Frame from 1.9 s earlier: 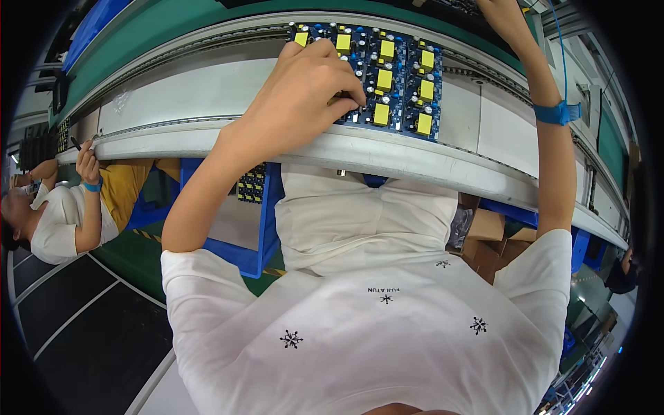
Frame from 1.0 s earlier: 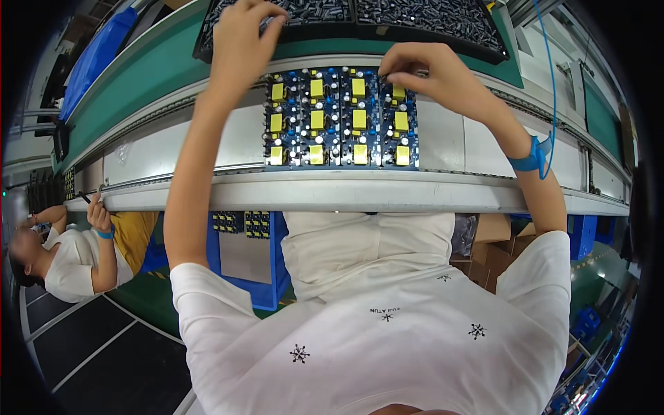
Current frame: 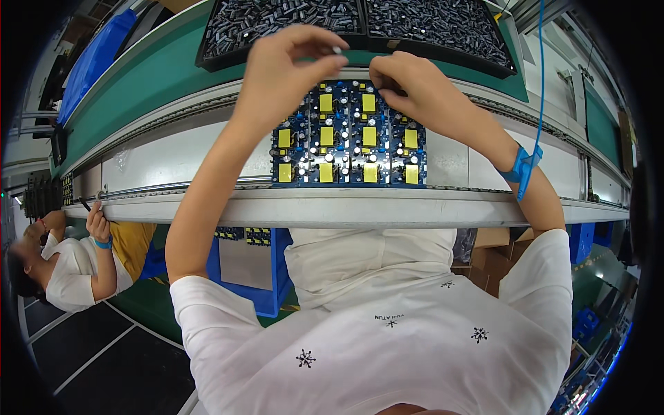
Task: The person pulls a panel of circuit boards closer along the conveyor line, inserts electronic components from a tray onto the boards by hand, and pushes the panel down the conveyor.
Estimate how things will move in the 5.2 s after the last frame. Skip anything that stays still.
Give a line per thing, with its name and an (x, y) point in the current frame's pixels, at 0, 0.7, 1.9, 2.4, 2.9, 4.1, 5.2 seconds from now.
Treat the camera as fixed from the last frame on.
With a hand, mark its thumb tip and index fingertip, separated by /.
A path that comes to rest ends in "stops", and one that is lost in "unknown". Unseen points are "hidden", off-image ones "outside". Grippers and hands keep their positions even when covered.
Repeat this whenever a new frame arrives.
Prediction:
small black capacitor: (338, 51) (381, 100) hidden hidden hidden hidden hidden
small black capacitor: hidden hidden (424, 70) (416, 96) (419, 96) hidden hidden
left hand: (344, 59)/(341, 49) (370, 93)/(378, 93) (342, 38)/(346, 30) (305, 20)/(303, 13) (358, 50)/(363, 40) (398, 89)/(399, 82) (402, 97)/(405, 99)
right hand: (384, 90)/(382, 82) (409, 18)/(412, 12) (429, 70)/(423, 60) (423, 96)/(418, 88) (427, 95)/(421, 89) (417, 74)/(413, 65) (433, 33)/(432, 34)

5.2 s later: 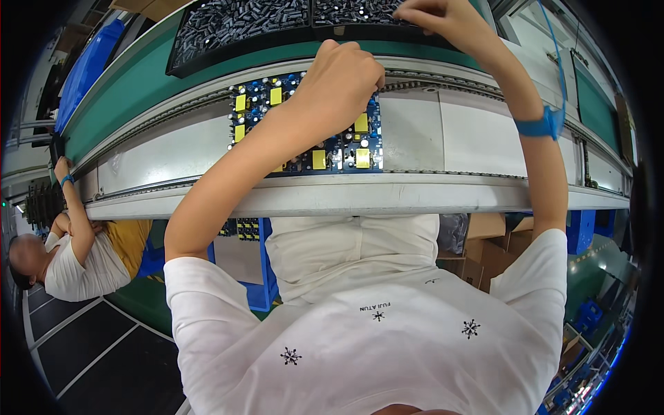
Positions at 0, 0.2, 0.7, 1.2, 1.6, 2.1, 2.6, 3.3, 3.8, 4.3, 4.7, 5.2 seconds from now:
small black capacitor: (395, 17) (404, 67) (385, 108) (384, 107) (385, 108) (379, 109) hidden hidden hidden hidden hidden hidden
small black capacitor: hidden hidden hidden hidden hidden (353, 106) (386, 117) (381, 115) (379, 112) (381, 113) (382, 112) hidden
small black capacitor: hidden hidden hidden hidden hidden hidden hidden hidden hidden (427, 89) (419, 99) (405, 129)
left hand: (369, 82)/(373, 85) (374, 90)/(380, 88) (258, 24)/(255, 20) (262, 22)/(260, 14) (311, 67)/(316, 54) (343, 115)/(349, 102) (382, 117)/(376, 110) (378, 116)/(373, 113) (374, 113)/(369, 109) (377, 112)/(371, 108) (376, 112)/(372, 106) (330, 38)/(325, 29)
right hand: (400, 14)/(400, 16) (414, 74)/(410, 69) (395, 111)/(386, 102) (394, 109)/(389, 100) (393, 108)/(389, 99) (385, 110)/(381, 98) (403, 3)/outside outside (409, 11)/(416, 12) (435, 92)/(438, 85) (427, 105)/(426, 96) (412, 134)/(405, 125)

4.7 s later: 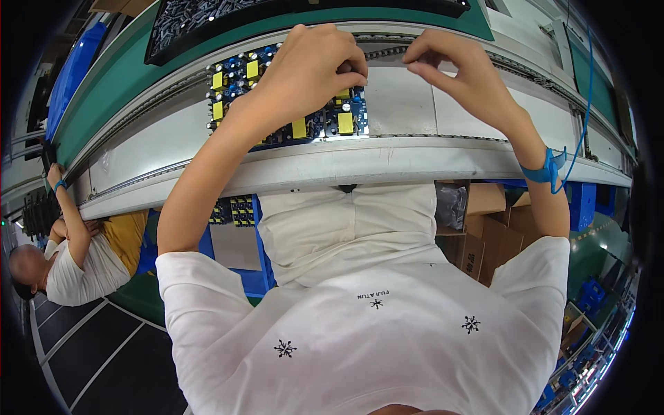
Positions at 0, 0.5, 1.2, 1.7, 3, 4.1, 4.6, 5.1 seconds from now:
small black capacitor: (405, 64) (392, 97) (369, 105) (368, 109) hidden hidden hidden hidden
small black capacitor: hidden hidden hidden (339, 93) (361, 106) (369, 118) hidden hidden
left hand: (360, 80)/(355, 75) (305, 10)/(300, 2) outside (331, 96)/(334, 86) (355, 112)/(348, 103) (367, 121)/(357, 112) outside outside
right hand: (414, 70)/(412, 61) (400, 102)/(391, 92) (378, 111)/(377, 98) (378, 114)/(373, 97) outside outside (344, 75)/(336, 69) (339, 67)/(328, 61)

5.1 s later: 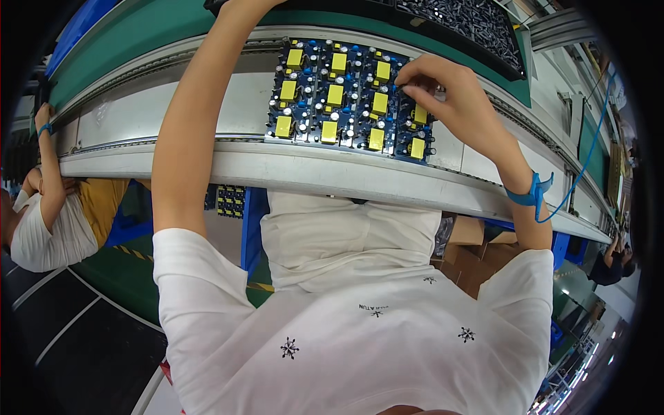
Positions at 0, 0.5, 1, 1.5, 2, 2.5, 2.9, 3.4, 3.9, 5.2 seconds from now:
small black capacitor: hidden hidden hidden (383, 74) (386, 97) (386, 98) hidden hidden hidden hidden
small black capacitor: hidden hidden hidden hidden hidden hidden hidden (417, 119) (396, 119) hidden
left hand: outside outside outside (380, 73)/(381, 68) (380, 99)/(373, 89) (377, 99)/(374, 90) (388, 91)/(383, 82) outside outside (377, 126)/(380, 126)
right hand: (410, 91)/(403, 82) (405, 96)/(404, 79) (415, 65)/(414, 54) outside outside outside outside (421, 128)/(415, 115) (404, 126)/(399, 113) (451, 136)/(453, 120)

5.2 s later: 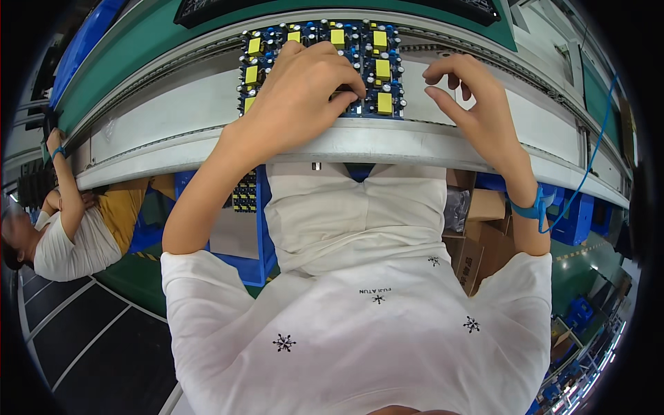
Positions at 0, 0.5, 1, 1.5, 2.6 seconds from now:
blue circuit board panel with yellow transformers: (320, 67) (320, 67) (320, 67) (320, 67) (255, 70)
left hand: (349, 95)/(352, 94) (349, 95)/(351, 94) (352, 95)/(352, 89) (435, 124)/(435, 115) (387, 88)/(360, 76)
right hand: (430, 91)/(428, 74) (434, 140)/(430, 124) (468, 250)/(469, 254) (485, 255)/(488, 264) (465, 198)/(469, 194)

